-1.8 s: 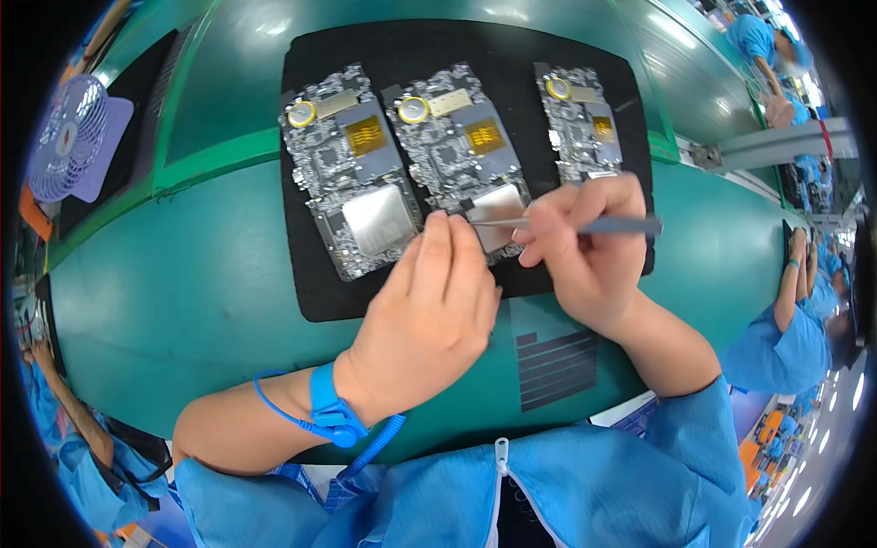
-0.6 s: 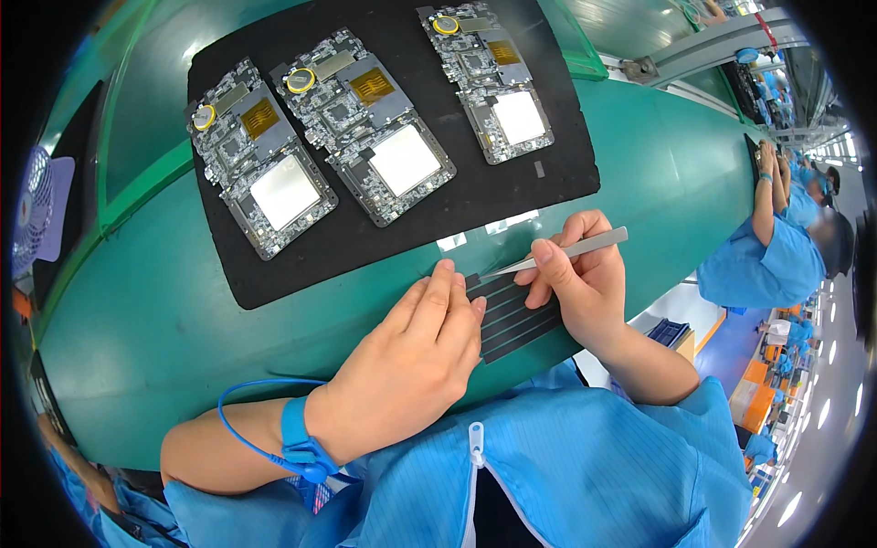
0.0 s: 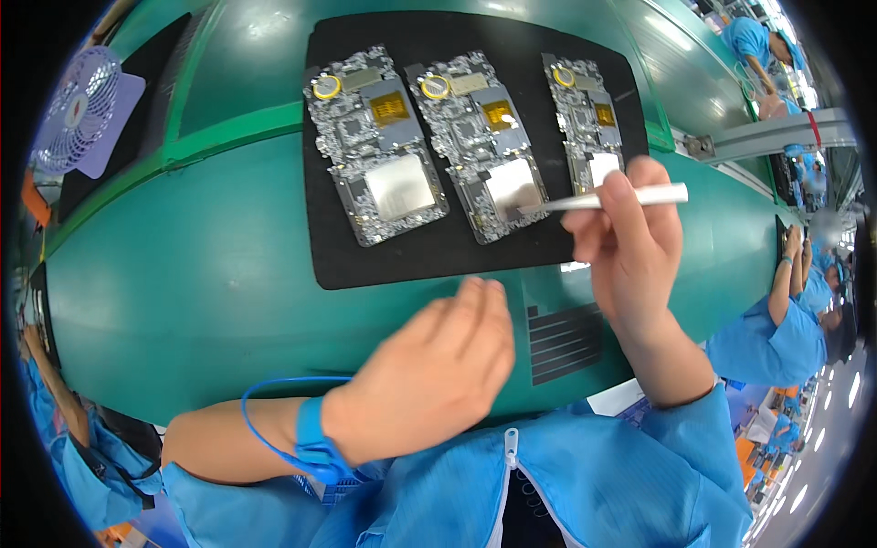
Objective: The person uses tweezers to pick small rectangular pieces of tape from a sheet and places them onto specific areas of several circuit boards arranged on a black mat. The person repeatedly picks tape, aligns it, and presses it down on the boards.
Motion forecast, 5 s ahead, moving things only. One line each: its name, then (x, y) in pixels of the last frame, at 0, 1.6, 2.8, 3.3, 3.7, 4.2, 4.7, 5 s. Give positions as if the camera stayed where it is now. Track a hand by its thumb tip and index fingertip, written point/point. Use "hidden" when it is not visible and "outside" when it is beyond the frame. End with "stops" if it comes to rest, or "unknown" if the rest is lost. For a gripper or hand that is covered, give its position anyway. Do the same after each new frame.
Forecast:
metal tweezers: (610, 199) (477, 147) (480, 172) (716, 189) (672, 216) (682, 241) (690, 268) (610, 286)
black mat with three circuit boards: (477, 144) (477, 144) (477, 144) (477, 144) (511, 161) (708, 251) (735, 248) (735, 248)
clear sheet with black tape strips: (563, 326) (563, 326) (563, 326) (563, 326) (563, 326) (563, 326) (542, 298) (554, 294)
left hand: (483, 359)/(493, 311) (392, 262)/(382, 221) (398, 265)/(386, 229) (302, 203)/(299, 160) (304, 136)/(328, 132) (702, 262)/(692, 235) (523, 425)/(555, 370) (531, 423)/(557, 364)
right hand: (612, 177)/(621, 183) (451, 131)/(481, 133) (443, 169)/(472, 163) (703, 158)/(688, 144) (654, 210)/(647, 194) (745, 285)/(748, 279) (715, 247)/(688, 262) (600, 280)/(598, 282)

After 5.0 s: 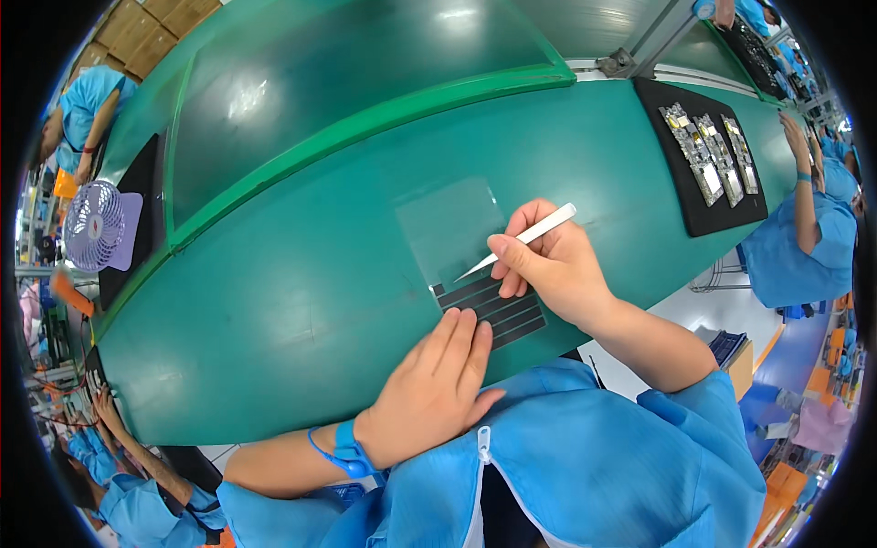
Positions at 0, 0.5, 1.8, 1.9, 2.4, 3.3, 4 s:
metal tweezers: (518, 241) (515, 249) (515, 203) (521, 137) (526, 103) (530, 114) (536, 98)
small black tape piece: (438, 289) (438, 289) (437, 237) (446, 160) (475, 103) (474, 116) (481, 98)
left hand: (493, 401)/(493, 335) (473, 396)/(481, 322) (469, 403)/(481, 328) (467, 410)/(480, 338) (474, 393)/(483, 321) (503, 347)/(520, 288) unknown
right hand: (496, 239)/(508, 242) (490, 242)/(508, 246) (523, 170)/(521, 172) (530, 108)/(525, 116) (540, 84)/(533, 90) (544, 92)/(536, 100) (545, 79)/(542, 91)

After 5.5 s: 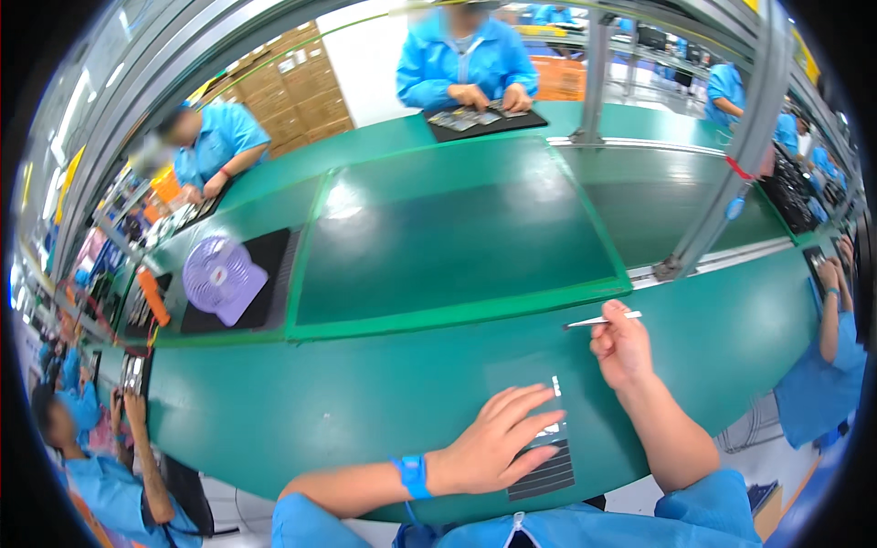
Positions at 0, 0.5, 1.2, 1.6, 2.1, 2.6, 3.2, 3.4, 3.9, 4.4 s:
metal tweezers: (604, 319) (610, 316) (613, 316) (612, 315) (615, 311) (617, 310) (614, 318) (609, 318) (610, 319) (638, 298)
small black tape piece: (565, 327) (578, 320) (581, 319) (580, 318) (583, 315) (584, 306) (579, 317) (573, 317) (574, 318) (606, 289)
left hand: (547, 463)/(562, 414) outside outside outside outside (634, 442)/(664, 401) (631, 433)/(662, 404) (633, 432)/(662, 404) (633, 431)/(664, 404) (622, 389)/(634, 368)
right hand: (609, 305)/(608, 306) (617, 302)/(613, 303) (620, 299)/(617, 308) (619, 298)/(616, 305) (622, 297)/(618, 300) (625, 295)/(622, 302) (619, 303)/(615, 308) (616, 303)/(614, 309) (617, 304)/(616, 309) (646, 288)/(643, 295)

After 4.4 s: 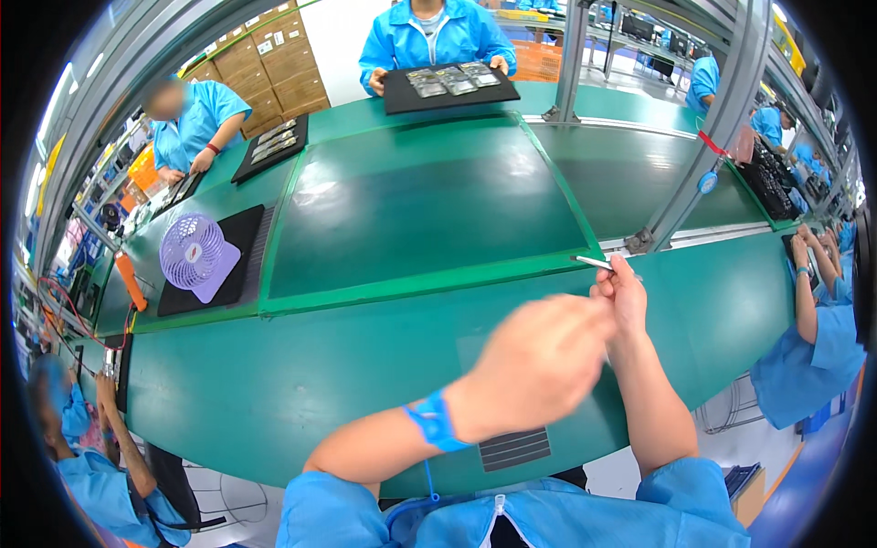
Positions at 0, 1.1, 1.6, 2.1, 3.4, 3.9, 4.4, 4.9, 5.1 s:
metal tweezers: (606, 266) (603, 266) (542, 267) (537, 270) (536, 266) (536, 280) (534, 291) stops
black mat with three circuit boards: (449, 86) (447, 254) (441, 308) stops
small black tape piece: (573, 258) (566, 260) (492, 284) (487, 287) (486, 284) (483, 285) (495, 290) stops
left hand: (587, 351)/(598, 328) (384, 349)/(383, 329) (467, 373)/(468, 347) (496, 335)/(495, 307) stops
right hand: (614, 256)/(611, 263) (612, 254)/(608, 256) (542, 250)/(545, 254) (534, 252)/(540, 258) (531, 250)/(537, 253) (531, 272)/(541, 265) (515, 291)/(525, 284) (524, 285)/(534, 277) (524, 286)/(534, 277)

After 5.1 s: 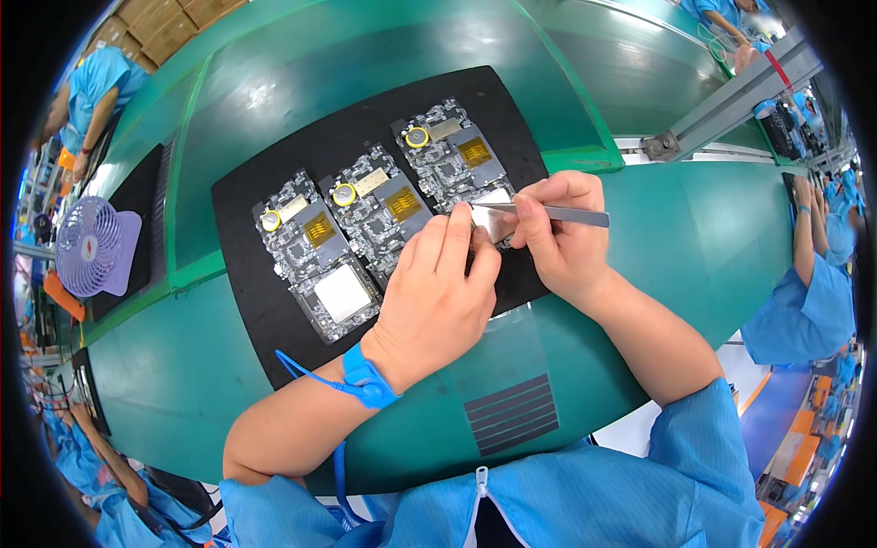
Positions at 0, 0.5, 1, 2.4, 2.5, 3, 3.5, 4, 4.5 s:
metal tweezers: (543, 211) (598, 338) (615, 358) (623, 318) (621, 299) (604, 291) (489, 217) (486, 226) (491, 226)
small black tape piece: hidden hidden hidden (552, 348) (548, 335) (525, 336) (417, 261) stops
left hand: (477, 277)/(484, 235) (496, 432)/(523, 401) (509, 434)/(548, 393) (525, 438)/(552, 396) (523, 434)/(546, 390) (515, 358)/(509, 354) (441, 357)/(440, 323) (441, 347)/(444, 320) (441, 349)/(439, 314)
right hand: (521, 203)/(537, 190) (603, 319)/(601, 321) (606, 351)/(612, 348) (629, 298)/(632, 290) (632, 276)/(630, 271) (616, 259)/(616, 252) (479, 198)/(489, 190) (472, 213)/(484, 197) (477, 215)/(489, 199)

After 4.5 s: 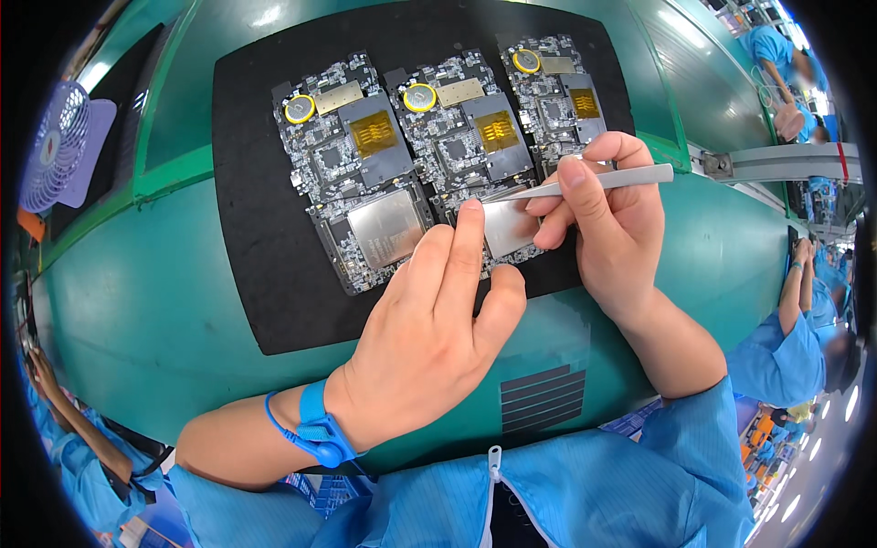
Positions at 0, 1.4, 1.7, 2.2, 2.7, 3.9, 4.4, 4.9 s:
metal tweezers: (582, 184) (578, 279) (588, 315) (522, 194) (477, 174) (475, 173) (478, 174) (486, 199)
small black tape piece: (476, 200) (492, 221) (492, 221) hidden hidden hidden hidden hidden
small black tape piece: hidden (453, 319) (452, 321) (400, 229) (368, 222) (368, 223) (369, 220) (360, 228)
left hand: (473, 312)/(493, 272) (450, 334)/(444, 317) (447, 340)/(440, 316) (404, 331)/(411, 277) (402, 323)/(401, 278) (404, 324)/(404, 282) (399, 328)/(400, 277) (355, 298)/(339, 276)
right hand: (576, 166)/(583, 152) (565, 284)/(581, 245) (570, 321)/(607, 284) (512, 166)/(528, 148) (465, 144)/(484, 131) (460, 145)/(479, 134) (460, 149)/(481, 134) (457, 186)/(483, 157)

